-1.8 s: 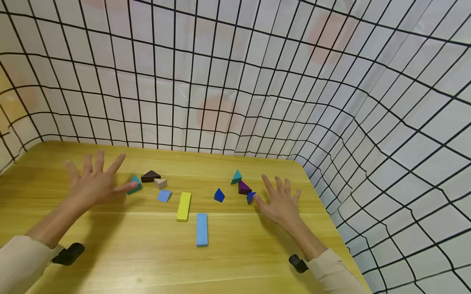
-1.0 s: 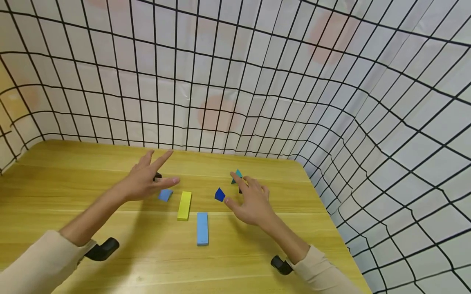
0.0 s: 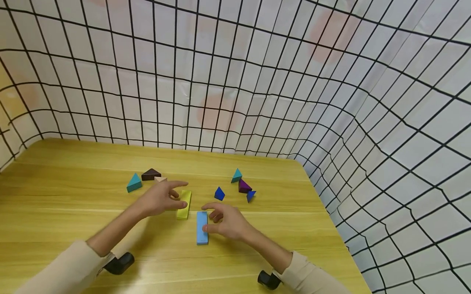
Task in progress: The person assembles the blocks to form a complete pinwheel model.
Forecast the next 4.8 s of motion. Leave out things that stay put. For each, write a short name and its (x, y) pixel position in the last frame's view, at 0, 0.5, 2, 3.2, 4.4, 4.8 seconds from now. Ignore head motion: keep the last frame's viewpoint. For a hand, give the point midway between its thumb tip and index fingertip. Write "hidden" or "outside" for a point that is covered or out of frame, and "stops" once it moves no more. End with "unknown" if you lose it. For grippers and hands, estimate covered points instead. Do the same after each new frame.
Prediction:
yellow rectangular block: (184, 205) (184, 204) (188, 202) (196, 205) stops
light blue rectangular block: (202, 228) (202, 228) (198, 230) (195, 236) stops
left hand: (192, 194) (191, 198) (192, 200) (199, 204) (200, 205) unknown
right hand: (206, 218) (205, 222) (201, 226) (200, 231) stops

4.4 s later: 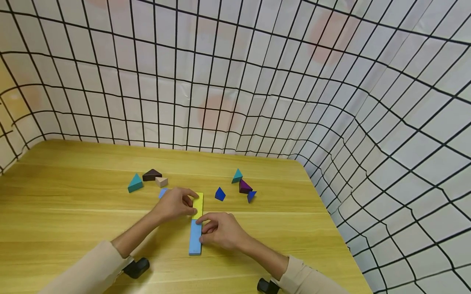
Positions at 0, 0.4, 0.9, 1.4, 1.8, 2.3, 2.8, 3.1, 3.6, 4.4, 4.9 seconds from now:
right hand: (201, 231) (201, 232) (201, 231) (201, 231) (204, 227) (219, 198) (224, 191) (223, 192) (222, 192) (222, 192) (222, 188)

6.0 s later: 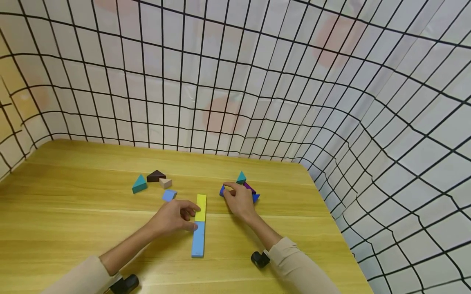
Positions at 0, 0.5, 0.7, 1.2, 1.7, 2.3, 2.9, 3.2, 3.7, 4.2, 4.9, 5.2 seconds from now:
small dark blue triangular block: (222, 192) (222, 192) (223, 192) (221, 192) (217, 192) (211, 192) (204, 190) stops
right hand: (227, 186) (227, 186) (228, 186) (226, 187) (221, 187) (214, 187) (208, 187) stops

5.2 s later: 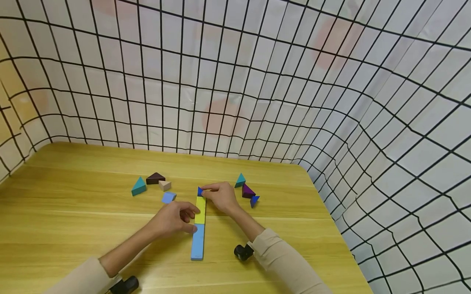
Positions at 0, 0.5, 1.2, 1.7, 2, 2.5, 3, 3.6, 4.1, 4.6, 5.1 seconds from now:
purple triangular block: (247, 191) (247, 191) (247, 191) (247, 191) (247, 191) (247, 191) (247, 190) (247, 191) (247, 190) (244, 190) (229, 186)
right hand: (205, 190) (205, 190) (214, 187) (225, 183) (233, 182) (247, 184) (249, 188) (248, 189) (248, 190) (245, 189) (231, 187)

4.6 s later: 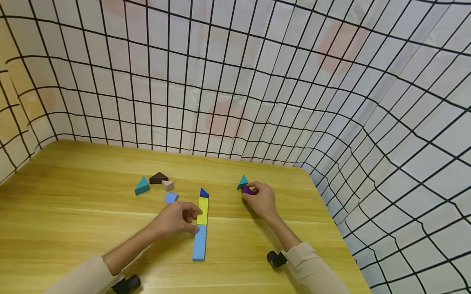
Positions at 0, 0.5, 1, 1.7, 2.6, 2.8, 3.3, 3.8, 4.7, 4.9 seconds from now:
purple triangular block: (247, 191) (232, 187) (219, 189) (213, 192) stops
right hand: (247, 190) (234, 188) (221, 190) (215, 192) stops

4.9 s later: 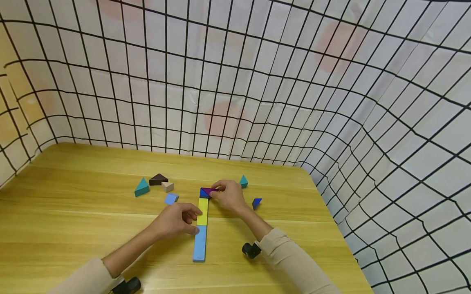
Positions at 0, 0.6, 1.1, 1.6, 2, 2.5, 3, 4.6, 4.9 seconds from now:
right hand: (214, 190) (218, 187) (227, 188) (242, 190) (252, 191) (259, 196) (260, 199) (254, 203) (254, 203)

